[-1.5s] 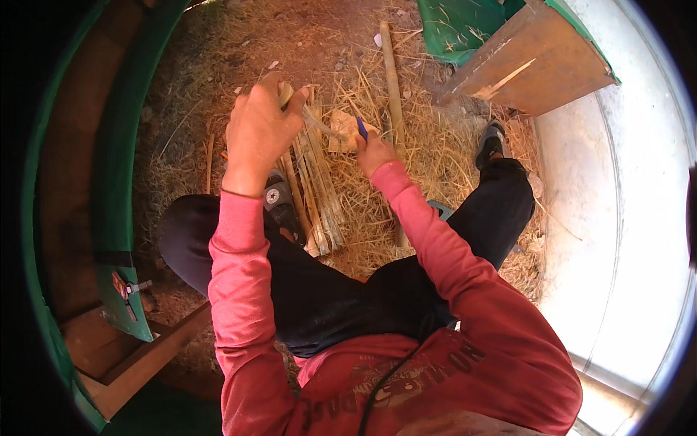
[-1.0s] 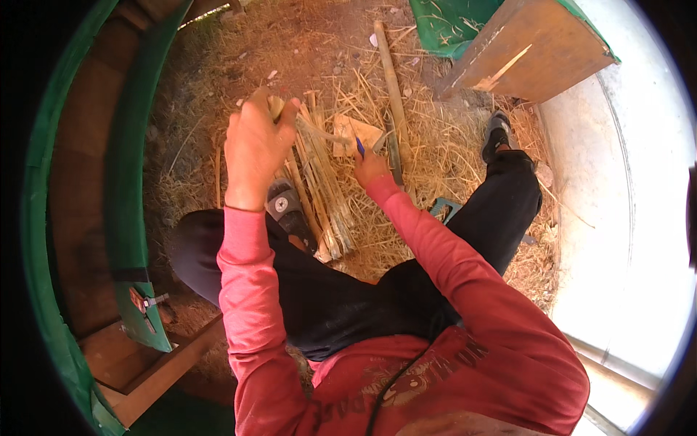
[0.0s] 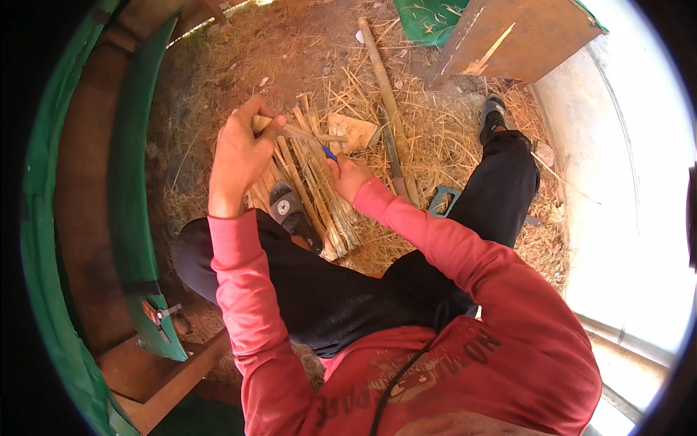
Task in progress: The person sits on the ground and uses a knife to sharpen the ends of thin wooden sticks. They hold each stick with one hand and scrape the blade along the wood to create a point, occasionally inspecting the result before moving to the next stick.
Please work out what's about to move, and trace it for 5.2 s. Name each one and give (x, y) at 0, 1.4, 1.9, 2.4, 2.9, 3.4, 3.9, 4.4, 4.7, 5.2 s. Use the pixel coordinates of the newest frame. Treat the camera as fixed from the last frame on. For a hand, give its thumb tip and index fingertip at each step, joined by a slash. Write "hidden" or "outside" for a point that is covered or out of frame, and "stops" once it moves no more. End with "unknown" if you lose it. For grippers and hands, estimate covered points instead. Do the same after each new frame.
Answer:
thin pale wooden stick: (296, 133) (295, 132) (293, 134) (304, 139) (313, 126) (314, 120) (298, 122) (338, 58) (423, 53) (355, 71)
blue utility knife: (329, 154) (335, 154) (334, 151) (371, 122) (353, 134) (352, 149) (365, 152) (388, 66) (426, 23) (384, 42)
left hand: (283, 122)/(273, 126) (283, 110)/(269, 119) (282, 112)/(269, 124) (295, 115)/(280, 122) (290, 99)/(279, 106) (293, 97)/(286, 104) (276, 108)/(270, 115) (239, 123)/(240, 124) (333, 160)/(326, 146) (364, 156)/(362, 143)
right hand: (327, 158)/(332, 154) (333, 160)/(341, 158) (336, 165)/(346, 161) (367, 128)/(377, 136) (350, 143)/(357, 146) (351, 155)/(358, 157) (366, 158)/(372, 160) (397, 44)/(369, 67) (430, 18)/(396, 39) (356, 52)/(349, 58)

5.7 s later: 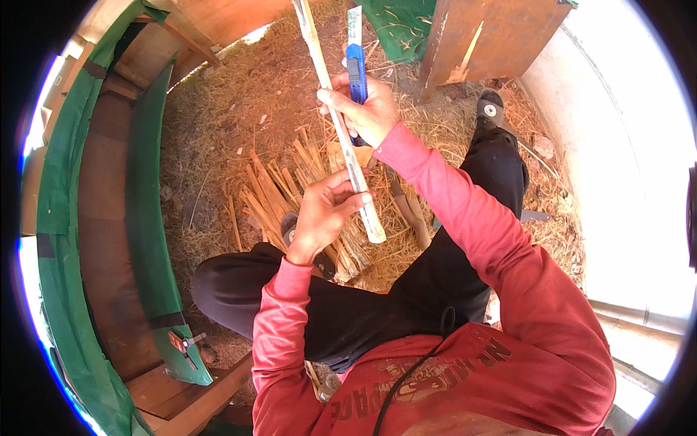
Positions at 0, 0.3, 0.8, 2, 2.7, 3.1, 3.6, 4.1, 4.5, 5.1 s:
thin pale wooden stick: (333, 109) (330, 116) (324, 90) (278, 125) (298, 105) (286, 109) (291, 94) (276, 92) (289, 80) (268, 99)
blue utility knife: (356, 72) (340, 87) (341, 75) (345, 104) (314, 172) (318, 180) (365, 51) (324, 155) (375, 27) (308, 137)
left hand: (366, 196)/(365, 171) (347, 182)/(342, 150) (328, 204)/(323, 174) (329, 233)/(322, 218) (310, 227)/(311, 203) (322, 224)/(322, 203) (324, 213)/(320, 198) (328, 182)/(322, 170) (320, 196)/(314, 187) (317, 193)/(308, 183)
right hand: (323, 94)/(325, 93) (327, 95)/(317, 110) (333, 82)/(309, 85) (348, 125)/(359, 112) (322, 186)/(315, 164) (318, 191)/(334, 171) (356, 65)/(367, 67) (321, 171)/(333, 146) (356, 24)/(370, 26) (315, 131)/(331, 112)

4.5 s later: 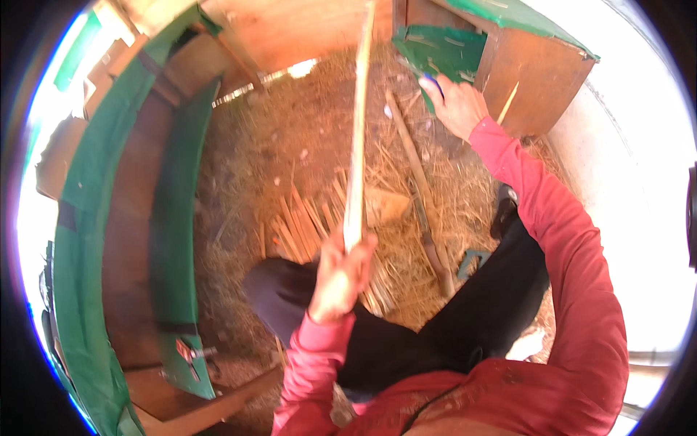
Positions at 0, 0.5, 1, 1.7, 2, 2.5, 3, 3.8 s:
thin pale wooden stick: (359, 125) (336, 139) (349, 149) (360, 161) (361, 163) (375, 166) (382, 167) (419, 159)
blue utility knife: (431, 84) (362, 180) (378, 201) (386, 179) (383, 221) (415, 144) (426, 127) hidden
left hand: (376, 236)/(370, 227) (370, 232)/(362, 223) (383, 241)/(374, 233) (379, 259)/(374, 248) (381, 260)/(378, 249) (386, 270)/(381, 262) (384, 279)/(383, 270) (416, 269)/(406, 275)
right hand: (416, 80)/(426, 82) (370, 175)/(384, 159) (378, 210)/(390, 192) (388, 191)/(399, 182) (385, 237)/(397, 215) (411, 160)/(416, 159) (414, 149)/(433, 153) (418, 133)/(427, 131)

